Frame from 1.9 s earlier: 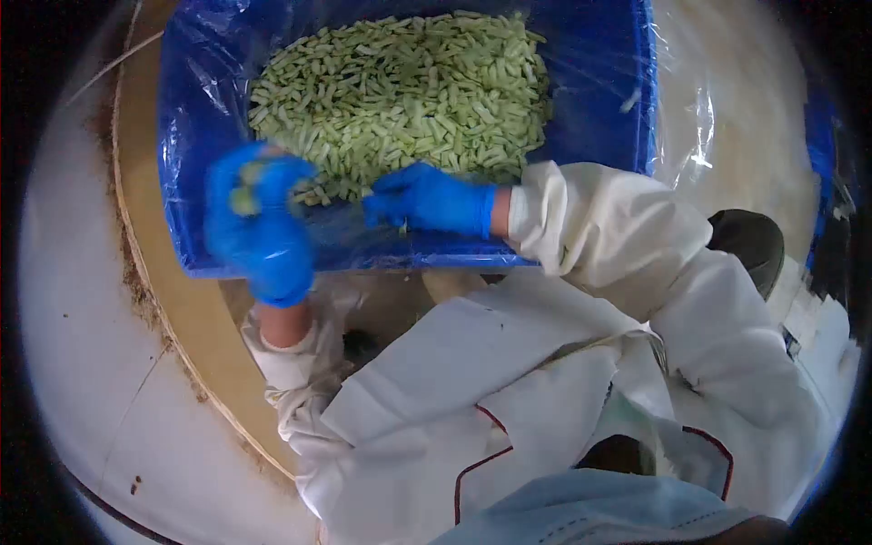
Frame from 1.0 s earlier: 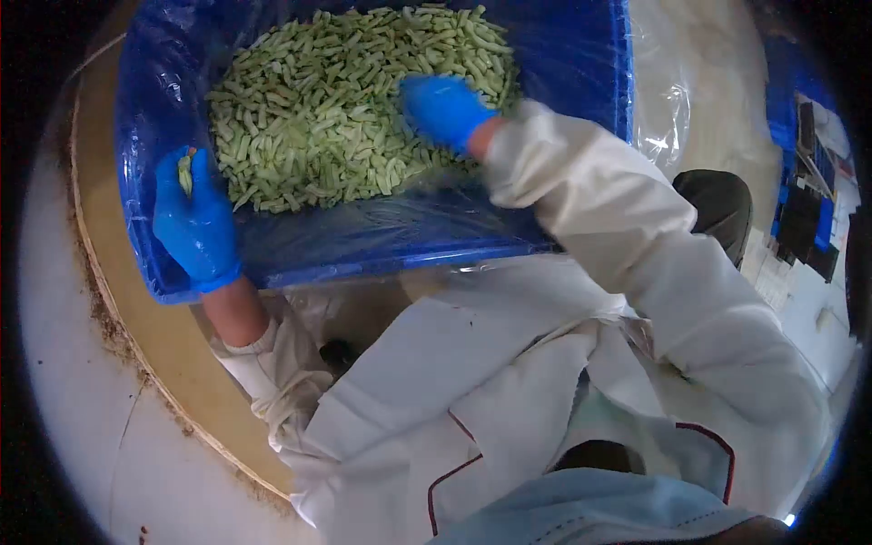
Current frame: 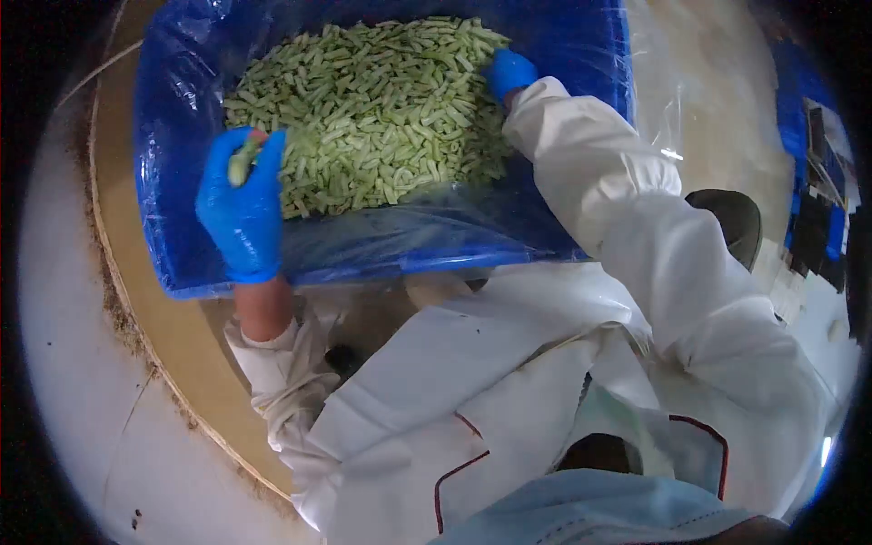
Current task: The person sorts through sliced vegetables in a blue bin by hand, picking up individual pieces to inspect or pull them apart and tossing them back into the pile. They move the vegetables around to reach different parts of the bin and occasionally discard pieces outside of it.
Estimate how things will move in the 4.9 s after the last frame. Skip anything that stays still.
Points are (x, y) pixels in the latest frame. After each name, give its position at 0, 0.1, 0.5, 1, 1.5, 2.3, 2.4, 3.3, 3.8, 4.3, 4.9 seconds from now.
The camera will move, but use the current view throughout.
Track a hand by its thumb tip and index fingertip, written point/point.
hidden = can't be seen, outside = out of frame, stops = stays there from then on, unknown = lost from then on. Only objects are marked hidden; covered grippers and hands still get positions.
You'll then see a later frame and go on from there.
pale green vegetable slice: (241, 162) (280, 158) (355, 159) (330, 163) (306, 168) (258, 249) (237, 173) hidden hidden hidden hidden
small bunch of vegetable slices: hidden hidden hidden hidden (421, 97) (412, 201) (403, 152) (368, 133) hidden hidden hidden
left hand: (273, 141)/(262, 130) (291, 147)/(287, 128) (317, 175)/(336, 138) (328, 194)/(345, 174) (311, 158)/(309, 135) (314, 223)/(309, 197) (280, 162)/(267, 148) (322, 162)/(329, 144) (265, 160)/(245, 129) (315, 183)/(312, 159) (351, 173)/(335, 146)
right hand: (481, 64)/(487, 60) (466, 73)/(470, 64) (363, 171)/(367, 153) (433, 107)/(444, 96) (420, 116)/(434, 108) (401, 224)/(404, 232) (400, 173)/(412, 170) (351, 159)/(346, 161) (345, 101)/(357, 90) (338, 179)/(339, 168) (346, 187)/(352, 163)

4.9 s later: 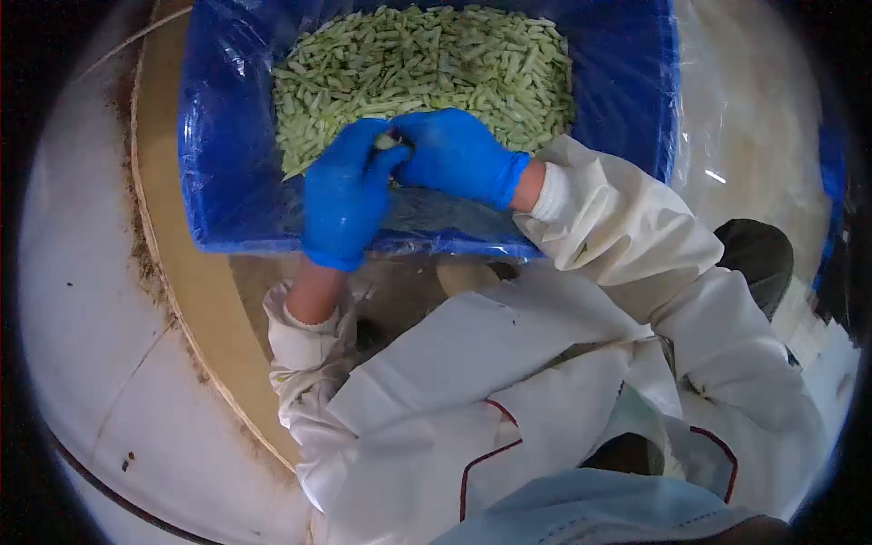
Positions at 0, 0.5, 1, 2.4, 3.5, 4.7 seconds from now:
pale green vegetable slice: (387, 140) (370, 184) hidden hidden hidden hidden
left hand: (396, 154)/(383, 124) (370, 176)/(369, 163) (313, 132)/(300, 108) (316, 126)/(296, 108) (292, 134)/(282, 139) (412, 259)/(423, 237)
right hand: (389, 167)/(398, 144) (393, 200)/(382, 189) (495, 110)/(504, 102) (497, 56)/(459, 70) (478, 103)/(474, 96) (459, 267)/(457, 272)

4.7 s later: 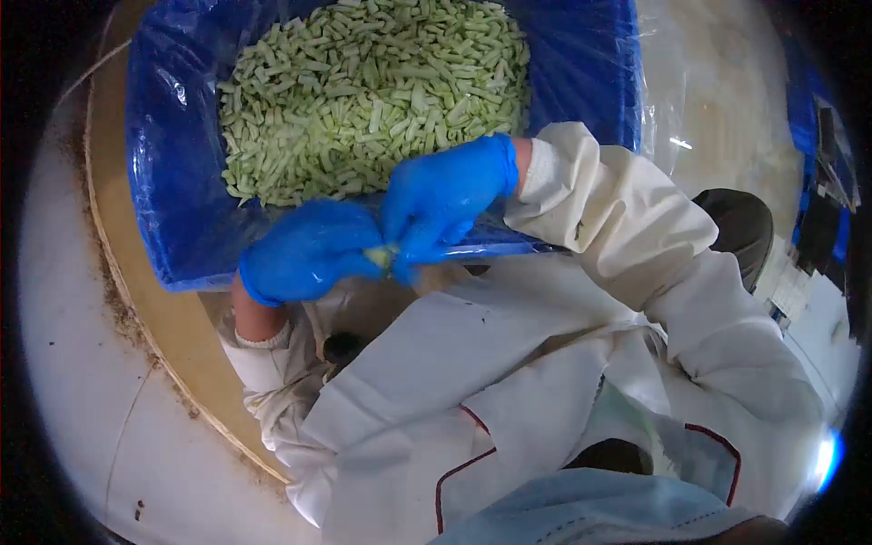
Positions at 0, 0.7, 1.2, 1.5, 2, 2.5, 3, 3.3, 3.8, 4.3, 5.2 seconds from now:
left hand: (368, 274)/(376, 250) (202, 160)/(183, 145) (219, 157)/(202, 146) (231, 165)/(215, 156) (238, 167)/(222, 157) (187, 193)/(177, 186) (211, 182)/(199, 177) (224, 182)/(211, 179) (314, 153)/(307, 127) (328, 150)/(325, 134) (324, 166)/(312, 139)
right hand: (416, 278)/(416, 282) (388, 77)/(378, 59) (392, 149)/(388, 86) (438, 100)/(434, 92) (427, 85)/(417, 84) (298, 172)/(294, 167) (420, 135)/(422, 132) (429, 77)/(429, 70) (395, 134)/(392, 114) (352, 164)/(358, 167) (333, 187)/(336, 165)

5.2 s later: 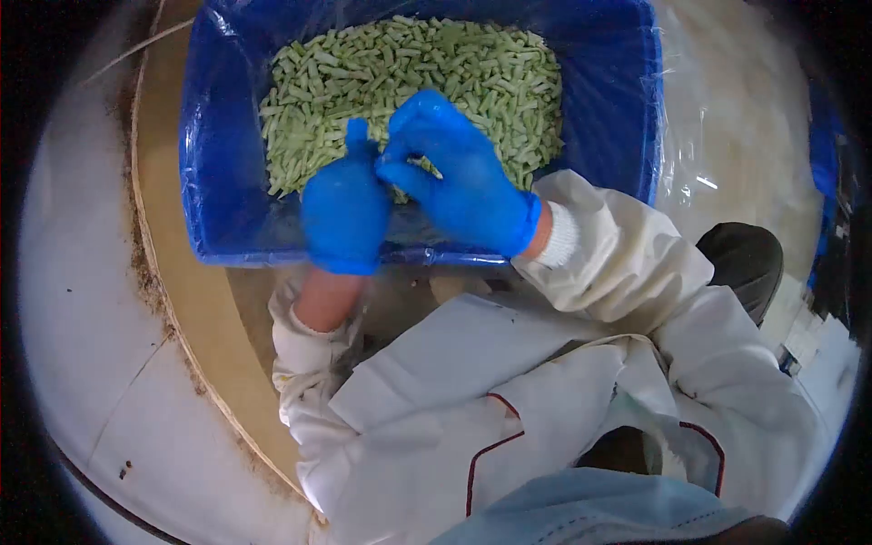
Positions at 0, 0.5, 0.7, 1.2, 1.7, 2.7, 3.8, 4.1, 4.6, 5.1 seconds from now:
pale green vegetable slice: hidden hidden hidden hidden hidden hidden (432, 154) (438, 195) hidden hidden
left hand: (376, 163)/(367, 138) (323, 70)/(325, 65) (344, 69)/(344, 62) (424, 118)/(425, 106) (291, 127)/(285, 111) (279, 131)/(274, 129) (422, 181)/(416, 160) (430, 215)/(431, 201) (330, 152)/(320, 121) (394, 184)/(397, 165)
right hand: (389, 176)/(395, 158) (764, 180)/(763, 149) (722, 129)/(721, 100) (458, 111)/(450, 94) (487, 154)/(485, 130) (497, 139)/(497, 135) (428, 162)/(417, 152) (448, 205)/(441, 198) (522, 92)/(527, 93) (419, 177)/(406, 166)

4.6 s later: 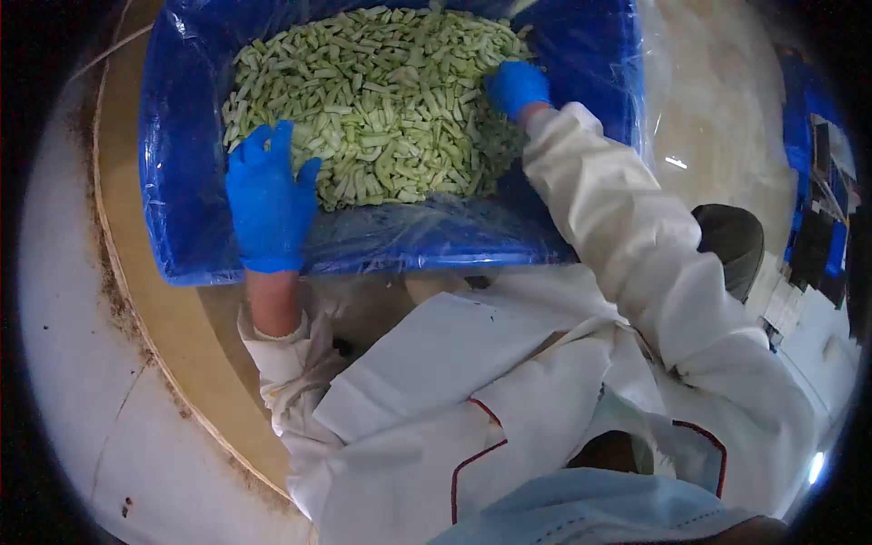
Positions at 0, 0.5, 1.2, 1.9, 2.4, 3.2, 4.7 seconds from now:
left hand: (297, 155)/(285, 121) (368, 186)/(371, 165) (302, 146)/(293, 125) (367, 229)/(380, 219) (277, 152)/(275, 141) (371, 180)/(358, 166) (294, 164)/(292, 133)
right hand: (497, 82)/(502, 82) (397, 178)/(382, 167) (490, 62)/(499, 60) (434, 210)/(439, 221) (464, 63)/(467, 59) (392, 187)/(391, 167) (490, 50)/(494, 47)

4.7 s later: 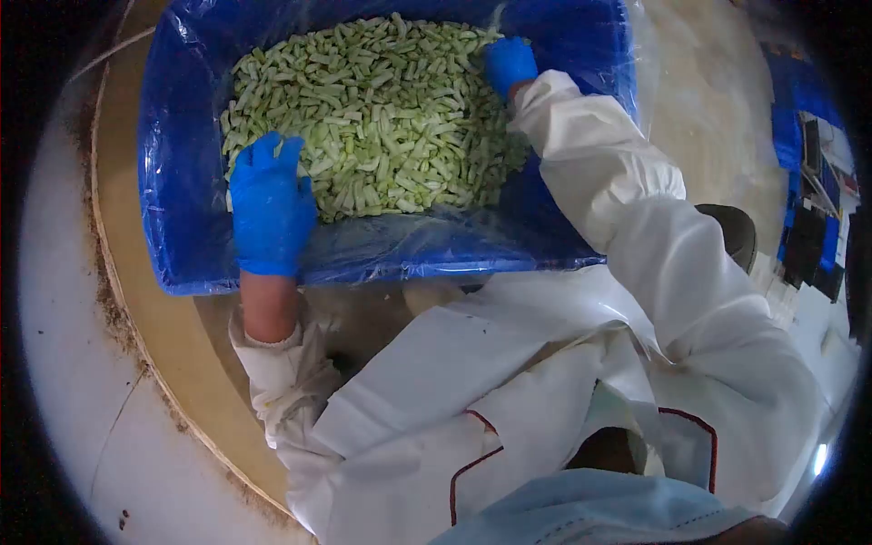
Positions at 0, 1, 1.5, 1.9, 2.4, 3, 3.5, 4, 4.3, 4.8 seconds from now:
pale green vegetable slice: hidden (359, 215) (435, 274) hidden hidden hidden hidden hidden hidden hidden
left hand: (295, 173)/(293, 142) (350, 227)/(347, 203) (334, 223)/(349, 194) (298, 168)/(296, 125) (315, 189)/(314, 169) (262, 148)/(242, 132) (300, 154)/(291, 139) (296, 165)/(294, 144) (270, 135)/(237, 116) (267, 144)/(250, 129)
right hand: (485, 61)/(489, 59) (369, 212)/(371, 224) (421, 262)/(434, 265) (425, 119)/(427, 106) (350, 208)/(336, 200) (366, 51)/(379, 34) (429, 103)/(423, 92) (420, 175)/(402, 169) (458, 76)/(476, 51) (445, 160)/(427, 134)

